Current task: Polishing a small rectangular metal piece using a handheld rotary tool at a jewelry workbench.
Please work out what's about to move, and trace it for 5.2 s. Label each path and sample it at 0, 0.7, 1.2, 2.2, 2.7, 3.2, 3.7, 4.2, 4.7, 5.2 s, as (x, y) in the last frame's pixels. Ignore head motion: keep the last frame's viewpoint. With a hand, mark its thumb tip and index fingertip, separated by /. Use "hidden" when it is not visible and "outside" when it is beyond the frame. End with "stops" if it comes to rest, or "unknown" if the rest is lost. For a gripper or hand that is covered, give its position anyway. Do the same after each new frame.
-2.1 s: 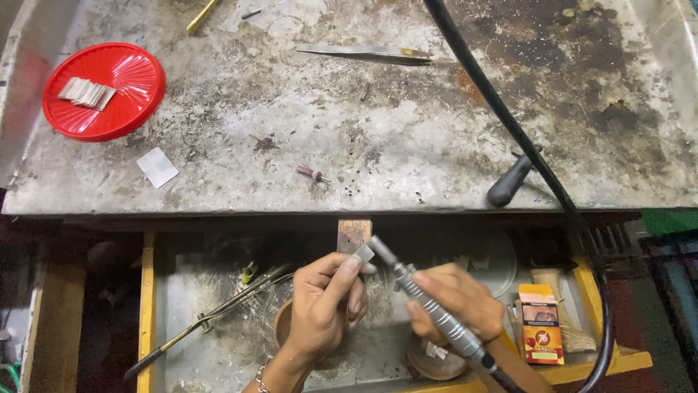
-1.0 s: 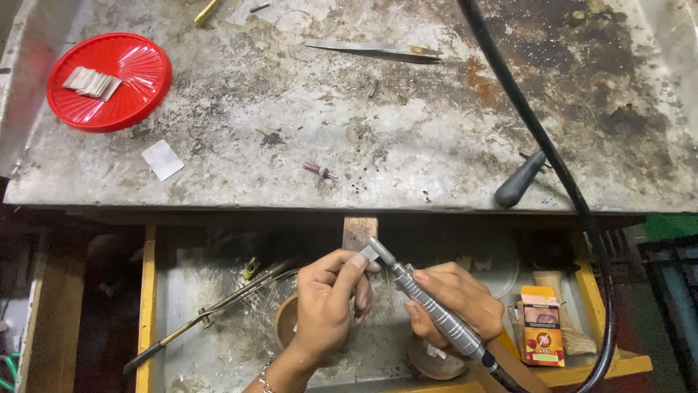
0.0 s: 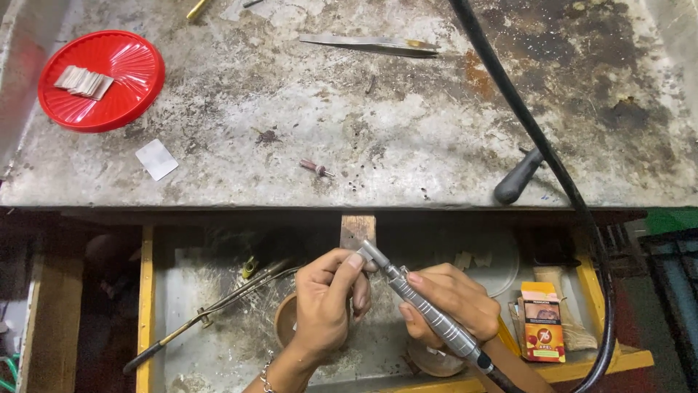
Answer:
silver rotary tool handpiece: (426, 309) (426, 314) (429, 314) (443, 306) (438, 310) (437, 313) (436, 312) (434, 317) (437, 313) (425, 310)

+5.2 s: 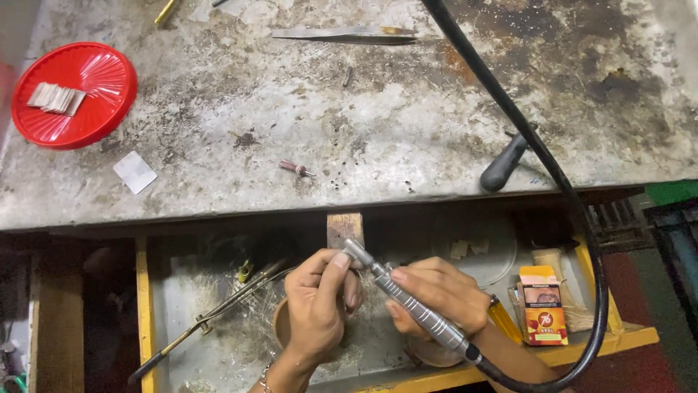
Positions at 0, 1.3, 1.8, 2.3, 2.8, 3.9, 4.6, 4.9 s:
silver rotary tool handpiece: (416, 306) (433, 296) (430, 309) (426, 316) (429, 309) (423, 314) (429, 312) (429, 312)
right hand: (387, 297)/(395, 274) (402, 306)/(411, 262) (401, 309)/(410, 277) (396, 314)/(403, 284) (398, 315)/(407, 278) (395, 307)/(402, 281) (398, 314)/(409, 284) (399, 314)/(410, 284)

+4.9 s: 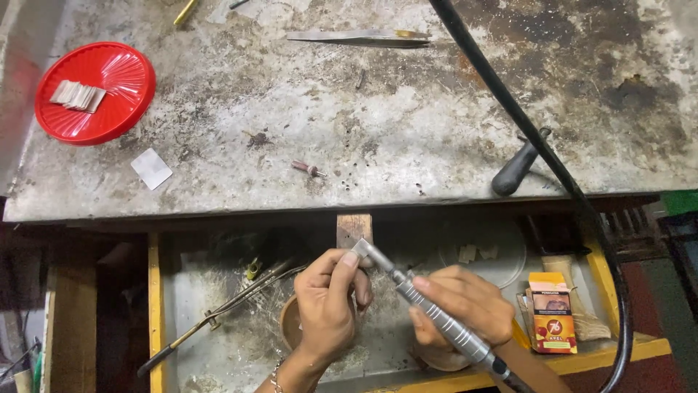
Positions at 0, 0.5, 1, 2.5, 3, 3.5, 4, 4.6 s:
silver rotary tool handpiece: (437, 314) (428, 316) (434, 310) (419, 306) (441, 302) (424, 301) (415, 308) (420, 305)
right hand: (407, 316)/(418, 286) (399, 319)/(408, 285) (403, 309)/(414, 278) (392, 301)/(403, 282) (419, 303)/(427, 282) (398, 292)/(407, 277) (389, 303)/(398, 284) (397, 299)/(404, 279)

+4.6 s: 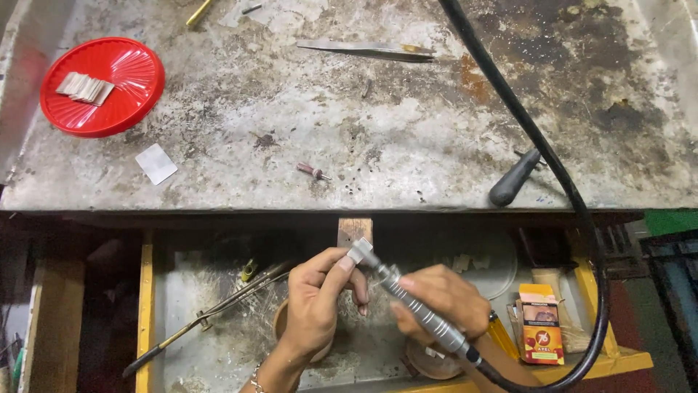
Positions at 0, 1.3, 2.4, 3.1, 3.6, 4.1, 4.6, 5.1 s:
silver rotary tool handpiece: (419, 309) (463, 299) (455, 310) (453, 334) (440, 336) stops
small rectangular metal piece: (359, 251) (364, 261) (396, 314) (364, 291) (360, 292) (358, 290) stops
left hand: (351, 258)/(375, 259) (353, 267)/(376, 272) (394, 334)/(407, 300) (362, 307)/(375, 276) (361, 305)/(371, 278) (356, 306)/(367, 279) stops
right hand: (395, 303)/(404, 283) (440, 297)/(452, 285) (415, 311)/(438, 305) (427, 342)/(431, 303) (413, 337)/(417, 303) (409, 341)/(416, 307) (406, 342)/(411, 303) (415, 345)/(411, 302)

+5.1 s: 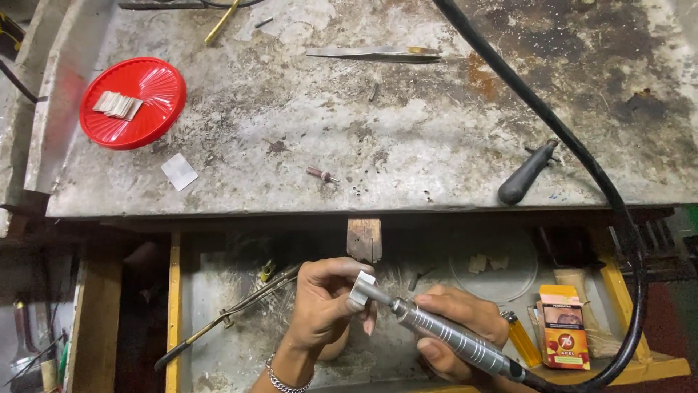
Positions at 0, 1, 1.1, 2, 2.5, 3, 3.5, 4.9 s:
silver rotary tool handpiece: (445, 333) (439, 332) (438, 337) (433, 340) (430, 343) (440, 336) (429, 344) (459, 326)
small rectangular metal piece: (362, 288) (363, 291) (365, 289) (359, 291) (360, 290) (353, 296) (358, 293) (398, 312)
left hand: (361, 303)/(371, 275) (361, 308)/(372, 275) (357, 312)/(372, 276) (356, 307)/(367, 277) (354, 309)/(367, 277) (352, 306)/(363, 280) (352, 313)/(369, 281) (386, 313)/(409, 308)
right hand: (421, 340)/(417, 298) (416, 341)/(413, 302) (411, 350)/(410, 308) (406, 348)/(415, 313) (401, 355)/(405, 315) (406, 338)/(418, 301) (401, 358)/(403, 313) (435, 349)/(427, 320)

